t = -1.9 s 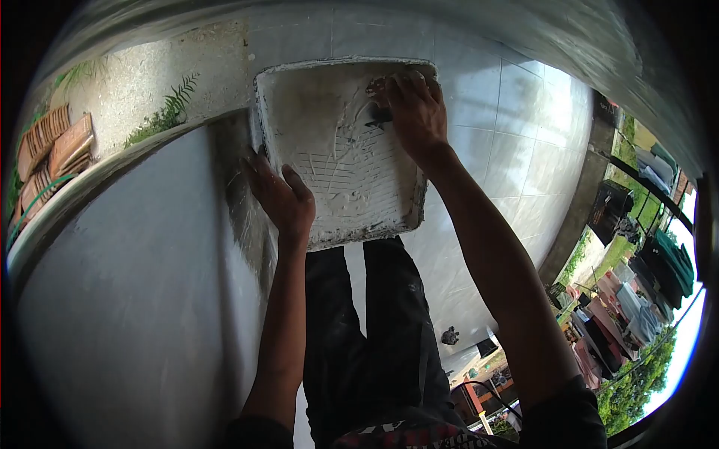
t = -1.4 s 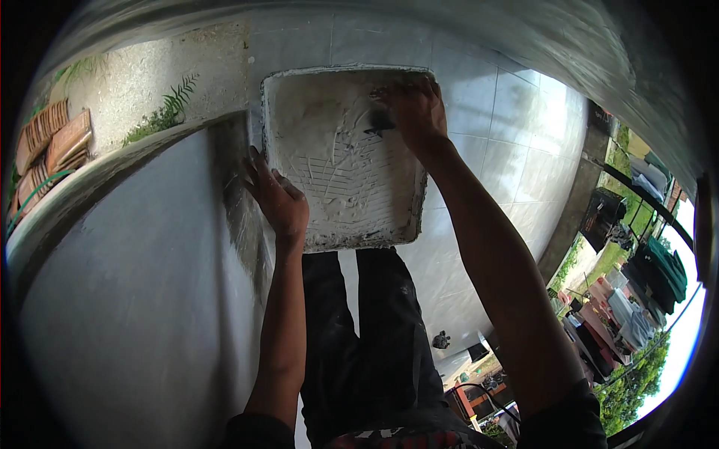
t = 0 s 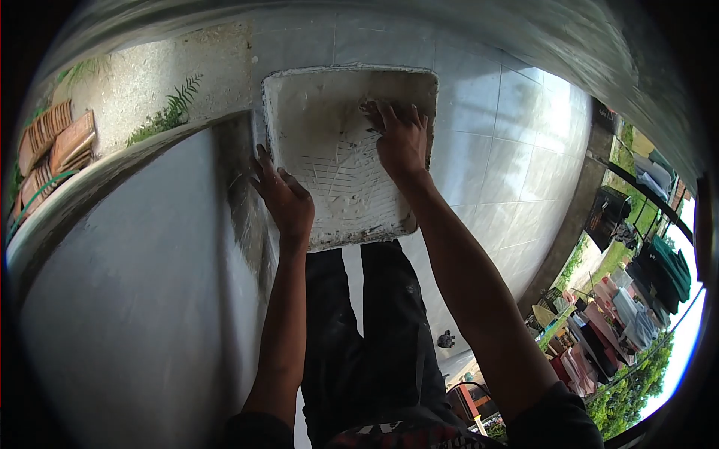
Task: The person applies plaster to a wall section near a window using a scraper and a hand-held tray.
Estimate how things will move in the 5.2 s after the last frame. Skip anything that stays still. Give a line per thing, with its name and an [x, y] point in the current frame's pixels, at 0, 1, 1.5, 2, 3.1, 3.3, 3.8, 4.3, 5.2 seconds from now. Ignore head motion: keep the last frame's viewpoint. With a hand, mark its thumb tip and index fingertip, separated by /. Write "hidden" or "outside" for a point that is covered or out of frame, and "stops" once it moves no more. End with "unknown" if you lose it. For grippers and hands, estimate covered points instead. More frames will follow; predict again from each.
plaster-covered red scraper: [375, 112] [375, 131] [384, 141] [399, 146] [371, 124] [372, 104] [394, 150] [455, 326] outside
left hand: [285, 175]/[261, 149] [286, 178]/[262, 151] [286, 177]/[262, 150] [285, 174]/[261, 149] [283, 171]/[261, 145] [283, 170]/[261, 148] [278, 188]/[240, 172] [361, 383]/[303, 384] outside
right hand: [385, 127]/[382, 104] [383, 156]/[372, 122] [393, 169]/[382, 133] [408, 166]/[400, 145] [385, 136]/[369, 115] [391, 119]/[373, 91] [404, 165]/[397, 147] [516, 320]/[468, 305] outside

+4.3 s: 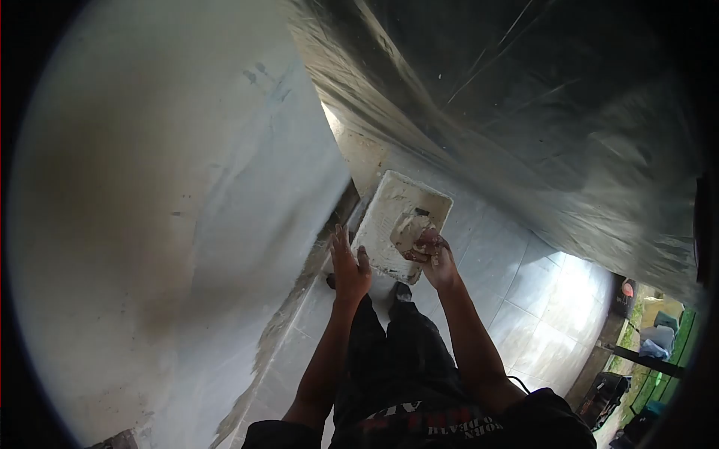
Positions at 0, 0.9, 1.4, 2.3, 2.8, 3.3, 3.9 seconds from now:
plaster-covered red scraper: [412, 235] [238, 408] [155, 408] [147, 418] [154, 420] [150, 415] [162, 413]
left hand: [361, 249]/[343, 227] outside/[215, 447] outside [148, 443]/[135, 446] stops
right hand: [439, 243]/[421, 237] [242, 410]/[235, 404] [168, 413]/[150, 407] [157, 419]/[142, 420] [166, 421]/[148, 424] [160, 415]/[144, 418] [176, 415]/[160, 416]

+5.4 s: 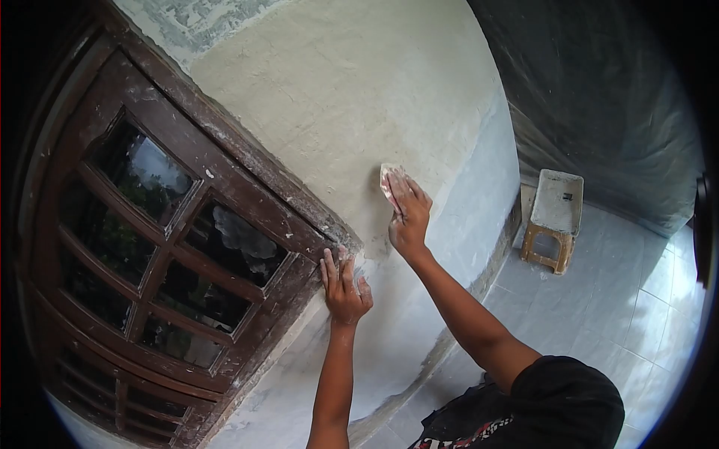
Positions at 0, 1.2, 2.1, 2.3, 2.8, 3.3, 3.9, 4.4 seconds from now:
plaster-covered red scraper: [392, 183] [422, 170] [397, 284] [414, 259] [397, 291] [395, 196] [403, 137] [408, 222]
right hand: [397, 211]/[388, 184] [429, 193]/[418, 165] [403, 299]/[392, 282] [426, 270]/[411, 258] [404, 302]/[392, 290] [399, 215]/[390, 188] [413, 166]/[399, 138] [424, 239]/[408, 219]

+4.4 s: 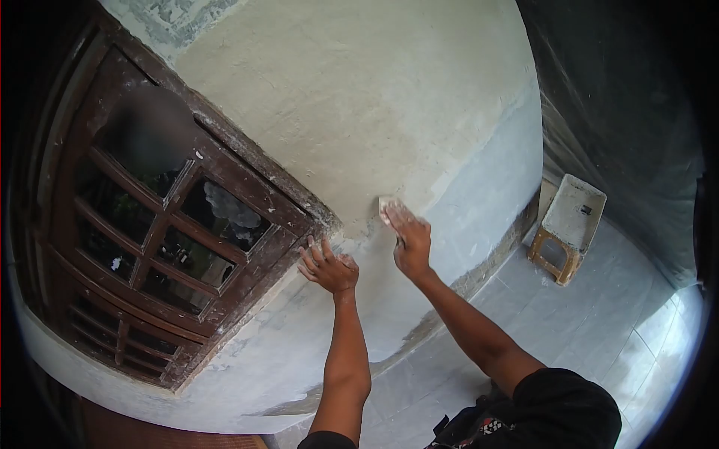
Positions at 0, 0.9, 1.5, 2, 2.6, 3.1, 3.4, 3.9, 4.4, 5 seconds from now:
plaster-covered red scraper: [390, 211] [387, 139] [404, 129] [402, 256] [408, 283] [388, 205] [417, 241] [414, 257] [389, 155] [375, 138]
right hand: [404, 231]/[388, 209] [392, 167]/[378, 137] [410, 160]/[402, 127] [413, 267]/[397, 253] [414, 287]/[397, 278] [395, 223]/[377, 206] [427, 253]/[409, 240] [421, 267]/[404, 255] [399, 179]/[384, 153] [389, 170]/[368, 141]

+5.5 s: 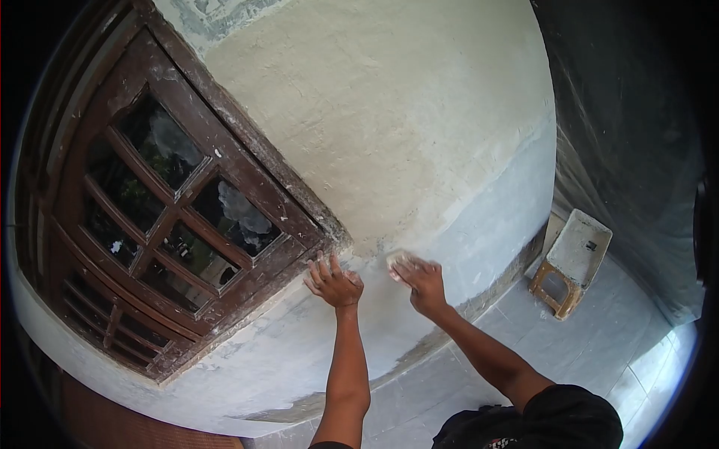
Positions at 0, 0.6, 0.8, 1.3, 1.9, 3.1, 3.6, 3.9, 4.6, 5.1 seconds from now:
plaster-covered red scraper: [401, 265] [425, 291] [405, 180] [424, 296] [407, 291] [397, 238] [427, 177] [409, 287] [408, 304] [442, 183]
right hand: [412, 280]/[396, 266] [428, 300]/[415, 288] [412, 207]/[398, 180] [427, 304]/[415, 294] [415, 300]/[398, 285] [401, 259]/[386, 239] [426, 211]/[420, 175] [415, 298]/[403, 278] [413, 314]/[399, 301] [446, 190]/[446, 172]

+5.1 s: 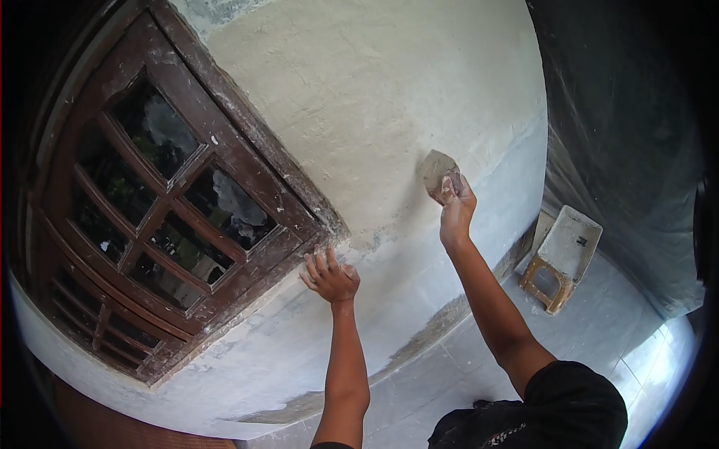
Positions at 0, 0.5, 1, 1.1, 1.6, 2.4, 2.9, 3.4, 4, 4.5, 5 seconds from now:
plaster-covered red scraper: [440, 175] [416, 294] [398, 205] [401, 222] [416, 215] [405, 228] [402, 235] [406, 277] [427, 253] [397, 234] [393, 246]
right hand: [445, 182]/[444, 165] [422, 298]/[407, 283] [397, 225]/[386, 204] [402, 241]/[390, 224] [416, 235]/[409, 217] [401, 244]/[392, 231] [398, 252]/[390, 238] [406, 293]/[398, 279] [437, 256]/[429, 243] [397, 253]/[389, 231] [395, 269]/[384, 246]

